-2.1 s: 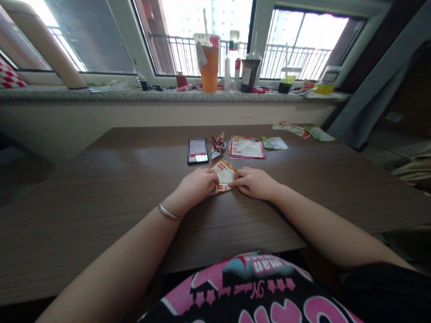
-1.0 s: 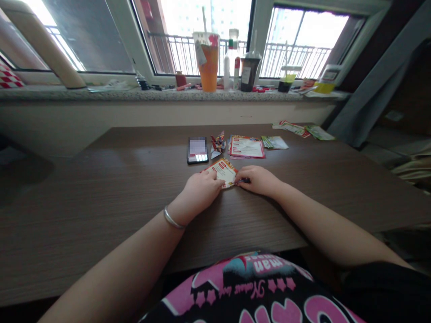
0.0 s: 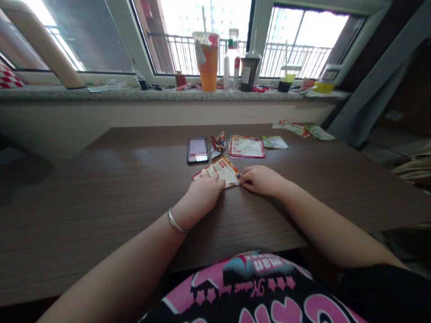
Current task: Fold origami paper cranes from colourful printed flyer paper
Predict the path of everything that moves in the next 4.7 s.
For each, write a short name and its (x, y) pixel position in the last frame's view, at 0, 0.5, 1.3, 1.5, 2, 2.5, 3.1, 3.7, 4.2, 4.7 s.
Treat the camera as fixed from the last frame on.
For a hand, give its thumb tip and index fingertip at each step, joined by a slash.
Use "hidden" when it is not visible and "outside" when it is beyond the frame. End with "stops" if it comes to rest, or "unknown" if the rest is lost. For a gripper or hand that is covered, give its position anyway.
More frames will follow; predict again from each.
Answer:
left hand: (217, 188)/(224, 184) (223, 191)/(229, 184) (231, 195)/(235, 185) (231, 195)/(234, 186) (228, 194)/(234, 186) (228, 195)/(231, 188) (229, 194)/(233, 188) stops
right hand: (244, 184)/(240, 187) (244, 183)/(240, 186) (245, 182)/(240, 182) (243, 183)/(239, 186) (242, 184)/(237, 187) (241, 185)/(238, 188) (248, 184)/(248, 186) (254, 182)/(252, 185) (258, 180)/(255, 182) (245, 182)/(241, 185)

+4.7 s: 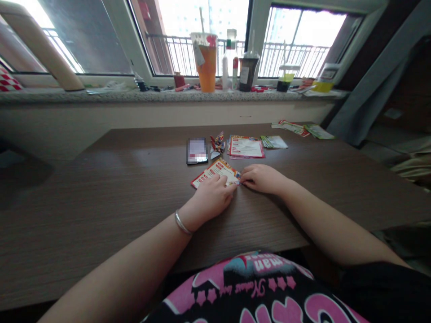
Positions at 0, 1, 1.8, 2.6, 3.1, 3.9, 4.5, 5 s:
left hand: (232, 194)/(234, 187) (231, 193)/(234, 189) (226, 192)/(226, 193) (229, 193)/(228, 193) (231, 194)/(234, 184) (227, 191)/(226, 189) (223, 189)/(220, 192) (217, 191)/(218, 195)

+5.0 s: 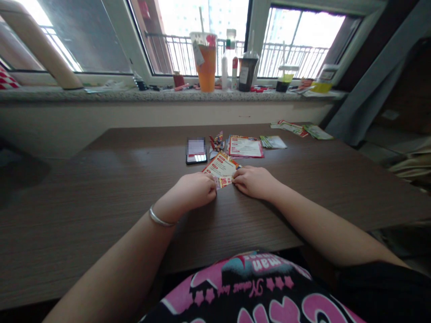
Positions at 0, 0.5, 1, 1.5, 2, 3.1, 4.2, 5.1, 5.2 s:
colourful printed flyer folded for origami: (222, 170) (222, 170) (221, 169) (223, 169) (223, 170) (227, 176) (225, 180) (230, 178) (230, 178)
left hand: (214, 191)/(214, 194) (212, 192)/(212, 196) (219, 189)/(222, 185) (219, 189)/(223, 186) (219, 189)/(222, 185) (226, 191)/(226, 183) (215, 186)/(221, 180) (226, 190)/(229, 180) (226, 193)/(230, 179)
right hand: (236, 184)/(235, 185) (236, 184)/(235, 185) (236, 184)/(235, 184) (245, 175)/(248, 178) (248, 172)/(255, 174) (237, 188)/(235, 185) (243, 190)/(229, 182) (238, 191)/(234, 193) (238, 191)/(235, 192)

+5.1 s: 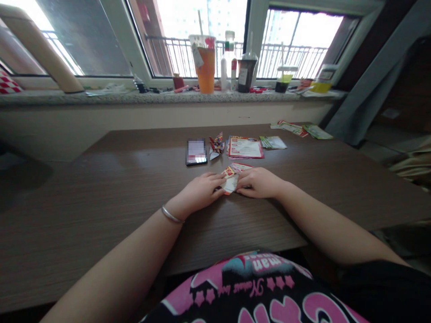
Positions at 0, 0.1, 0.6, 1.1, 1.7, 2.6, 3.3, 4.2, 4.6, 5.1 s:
colourful printed flyer folded for origami: (230, 179) (231, 179) (234, 175) (239, 174) (240, 175) (245, 174) (241, 175) stops
left hand: (227, 191)/(230, 181) (227, 193)/(231, 180) (229, 199)/(229, 179) (234, 204)/(235, 179) unknown
right hand: (238, 192)/(234, 193) (238, 191)/(236, 193) (241, 182)/(244, 188) (242, 175)/(247, 180) (244, 173)/(250, 176) (249, 171)/(257, 174) (241, 182)/(242, 183) stops

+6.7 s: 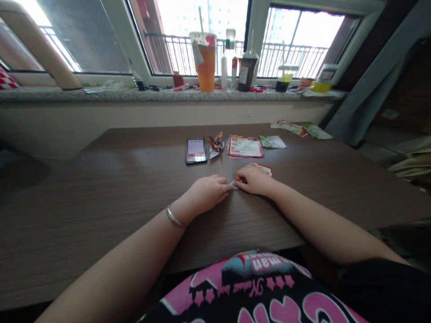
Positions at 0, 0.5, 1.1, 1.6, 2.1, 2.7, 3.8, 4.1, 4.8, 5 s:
left hand: (228, 193)/(230, 191) (229, 194)/(227, 193) (225, 192)/(229, 191) (223, 191)/(226, 192) (216, 192)/(219, 195) (223, 190)/(226, 190) (232, 198)/(234, 181) stops
right hand: (234, 185)/(238, 184) (233, 184)/(238, 182) (234, 184)/(237, 183) (233, 184)/(237, 183) (234, 184)/(237, 183) (229, 187)/(231, 178) (232, 180)/(232, 170) stops

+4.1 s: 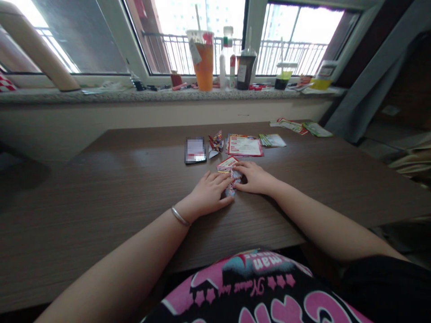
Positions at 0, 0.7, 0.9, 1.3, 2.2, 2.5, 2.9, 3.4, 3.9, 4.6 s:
right hand: (233, 186)/(231, 169) (234, 190)/(232, 167) (235, 188)/(233, 167) (238, 182)/(235, 165) (243, 173)/(239, 163) (245, 173)/(240, 164) (246, 170)/(241, 165) (248, 170)/(243, 164) (245, 168)/(242, 166) (238, 175)/(231, 167)

